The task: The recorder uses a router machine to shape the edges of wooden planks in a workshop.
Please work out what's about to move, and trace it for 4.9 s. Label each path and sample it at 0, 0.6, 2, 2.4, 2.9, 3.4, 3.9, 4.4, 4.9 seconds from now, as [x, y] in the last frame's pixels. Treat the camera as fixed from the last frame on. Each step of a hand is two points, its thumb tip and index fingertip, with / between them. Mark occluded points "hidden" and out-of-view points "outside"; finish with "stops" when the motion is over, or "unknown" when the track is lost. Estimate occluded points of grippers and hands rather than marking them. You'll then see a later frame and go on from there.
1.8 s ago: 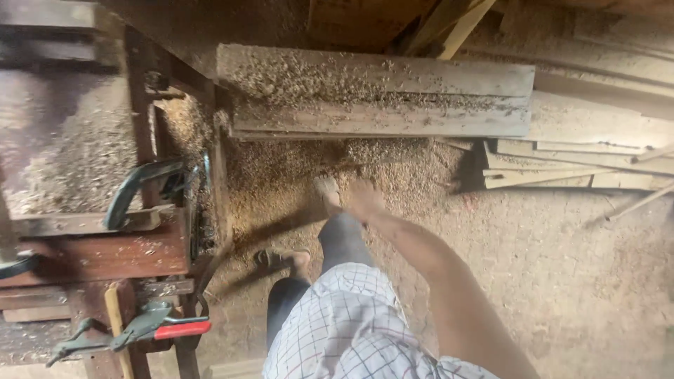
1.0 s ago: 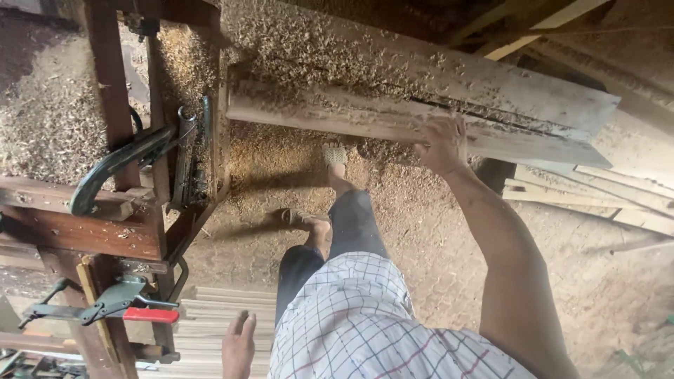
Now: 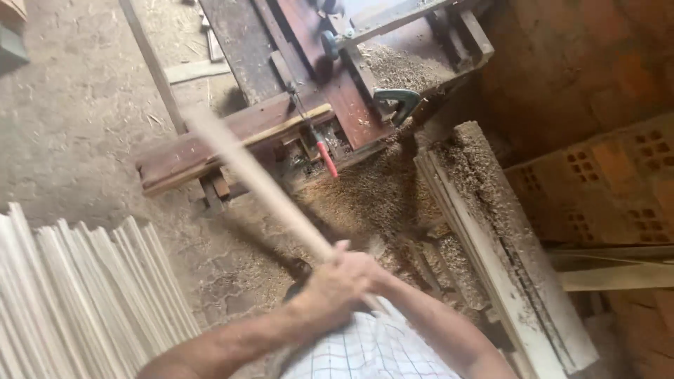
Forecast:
wooden plank with reddish grain: [290, 216] [308, 248] [132, 168] [59, 186] [162, 144] [169, 147] [176, 133] stops
wooden sliding jig with red-handled toggle clamp: [242, 137] [242, 137] [239, 158] [256, 144] [252, 152] [257, 153] [251, 155] [257, 163] [239, 171]
left hand: [352, 287]/[352, 279] [278, 282]/[269, 287] [157, 141]/[150, 164] [65, 170]/[48, 193] [222, 119]/[204, 137] [268, 108]/[250, 113] [258, 107]/[258, 110] [259, 106]/[259, 102] [246, 160]/[239, 130]
right hand: [340, 252]/[334, 265] [280, 274]/[288, 259] [305, 169]/[307, 166] [307, 162]/[311, 163] [308, 163]/[308, 161] [305, 160]/[307, 163] [296, 162]/[302, 161] [294, 172]/[305, 169] [275, 102]/[277, 80]

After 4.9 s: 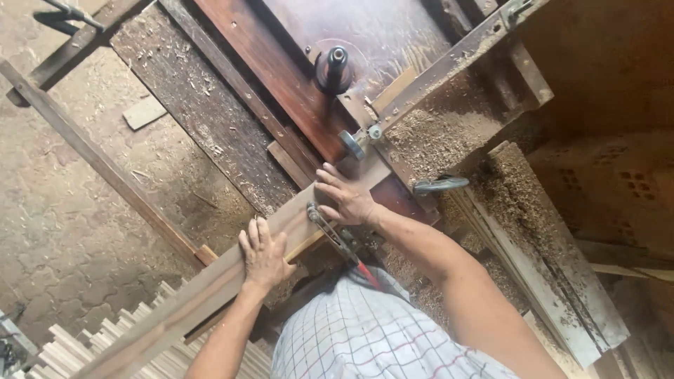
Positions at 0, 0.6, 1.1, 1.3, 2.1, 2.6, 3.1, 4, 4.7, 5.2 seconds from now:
wooden plank with reddish grain: [226, 276] [217, 216] [220, 202] [222, 197] [235, 189] [235, 187] [233, 185] [214, 186] [174, 222] [184, 257]
wooden sliding jig with red-handled toggle clamp: [284, 258] [267, 221] [262, 213] [262, 208] [258, 203] [256, 204] [254, 201] [245, 198] [250, 201] [270, 227]
left hand: [296, 265]/[283, 233] [277, 229]/[264, 196] [272, 221]/[258, 182] [270, 220]/[258, 182] [268, 214]/[257, 184] [267, 214]/[255, 184] [265, 212]/[253, 181] [258, 208]/[246, 171] [263, 207]/[251, 172] [228, 209]/[211, 219]
right hand: [321, 207]/[318, 182] [300, 163]/[298, 139] [295, 153]/[296, 132] [295, 152]/[295, 130] [294, 144]/[296, 124] [292, 142]/[294, 124] [291, 137]/[292, 118] [280, 133]/[281, 113] [317, 186]/[318, 186] [343, 230]/[342, 240]

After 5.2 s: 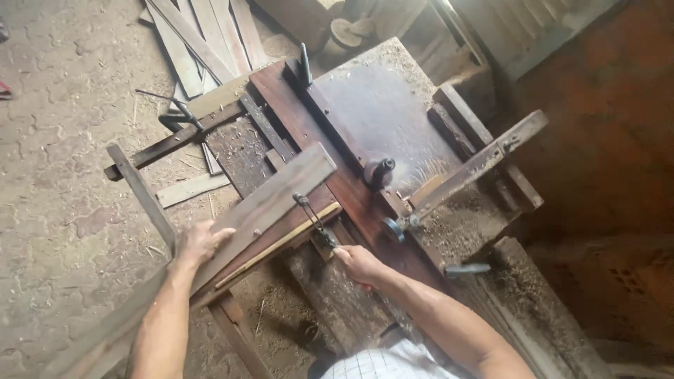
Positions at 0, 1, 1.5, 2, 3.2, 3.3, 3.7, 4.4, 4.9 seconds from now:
wooden plank with reddish grain: [179, 268] [486, 311] [437, 273] [453, 373] [417, 309] [417, 307] [411, 293] [394, 251] [388, 238]
wooden sliding jig with red-handled toggle clamp: [269, 244] [302, 326] stops
left hand: [231, 228]/[211, 237] outside [472, 354]/[470, 353] [450, 369]/outside [346, 190]/[321, 201] [347, 188]/[321, 199] [347, 178]/[329, 188] [329, 143]/[307, 151] [316, 131]/[295, 137]
right hand: [335, 248]/[332, 260] outside outside outside outside outside [477, 376]/outside [465, 337]/[470, 360] [460, 323]/[462, 346]

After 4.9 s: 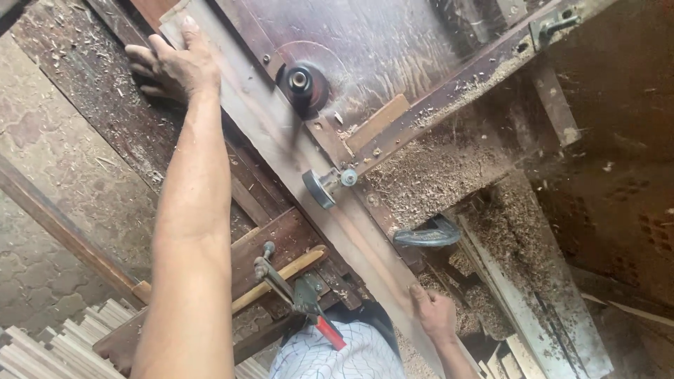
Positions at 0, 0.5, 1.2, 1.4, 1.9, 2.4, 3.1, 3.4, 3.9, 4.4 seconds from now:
wooden plank with reddish grain: [321, 189] [321, 216] [294, 174] [290, 161] [278, 139] [273, 120] [254, 145] [259, 143] [264, 121] [259, 105]
left hand: [189, 22]/[164, 36] [242, 111]/[212, 135] [255, 107]/[231, 122] [243, 90]/[220, 106] [207, 44]/[191, 60] outside/[160, 0] [256, 139]/[228, 152] [256, 131]/[236, 142] [235, 75]/[223, 93] [209, 30]/[185, 40]
right hand: [415, 288]/[417, 308] [407, 292]/[410, 300] [432, 350]/[423, 336] [428, 340]/[419, 327] [413, 309]/[400, 301] [392, 284]/[382, 278] [345, 313]/[363, 299] [328, 321]/[331, 299] [308, 270]/[304, 248] [284, 235]/[275, 215]

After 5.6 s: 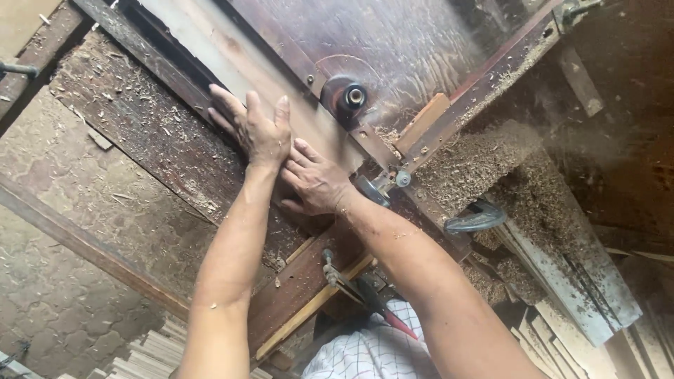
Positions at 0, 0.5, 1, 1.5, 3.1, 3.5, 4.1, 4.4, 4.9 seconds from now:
wooden plank with reddish grain: [242, 74] [204, 40] [142, 4] [131, 55] hidden hidden hidden hidden hidden
pale wooden plank: [553, 279] [553, 279] [553, 279] [553, 279] [553, 279] [572, 243] [553, 232] [552, 239] outside
wooden sliding jig with red-handled toggle clamp: [295, 295] [295, 295] [295, 295] [363, 304] [263, 233] stops
left hand: [286, 98]/[258, 101] [263, 93]/[241, 97] [309, 177]/[271, 151] [324, 135]/[283, 110] unknown
right hand: [287, 206]/[279, 163] [268, 190]/[252, 155] [307, 275]/[287, 263] [412, 303]/[397, 296] [488, 316]/[487, 309] [552, 257]/[570, 233] [546, 253]/[549, 243] [557, 253]/[553, 252] [463, 338]/[461, 336]

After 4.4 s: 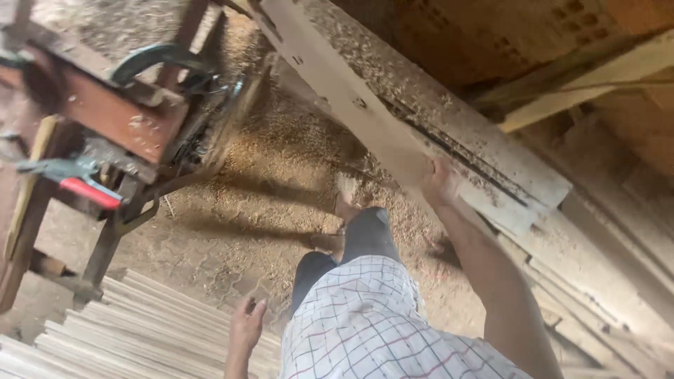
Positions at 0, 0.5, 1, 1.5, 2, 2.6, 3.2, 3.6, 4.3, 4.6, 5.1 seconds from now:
pale wooden plank: [395, 142] [243, 365] [199, 345] outside outside outside outside outside outside outside outside
wooden sliding jig with red-handled toggle clamp: [23, 200] [23, 200] [23, 200] [61, 255] [34, 240] [83, 228] [99, 238] [113, 229] [105, 230] [110, 228] [114, 232]
left hand: [264, 303]/[254, 299] outside/[246, 370] [216, 344]/[231, 340] outside outside/[11, 359] outside [42, 226]/[38, 256] [62, 205]/[65, 226] [70, 170]/[70, 196] [69, 168]/[72, 186] [68, 204]/[48, 200]
right hand: [424, 161]/[425, 162] [299, 281]/[305, 281] outside [124, 275]/[115, 240] [79, 267]/[90, 266] [133, 231]/[147, 237] [129, 236]/[153, 244] [141, 228]/[164, 237] [125, 232]/[151, 233] [136, 240]/[154, 208] [95, 201]/[99, 184]

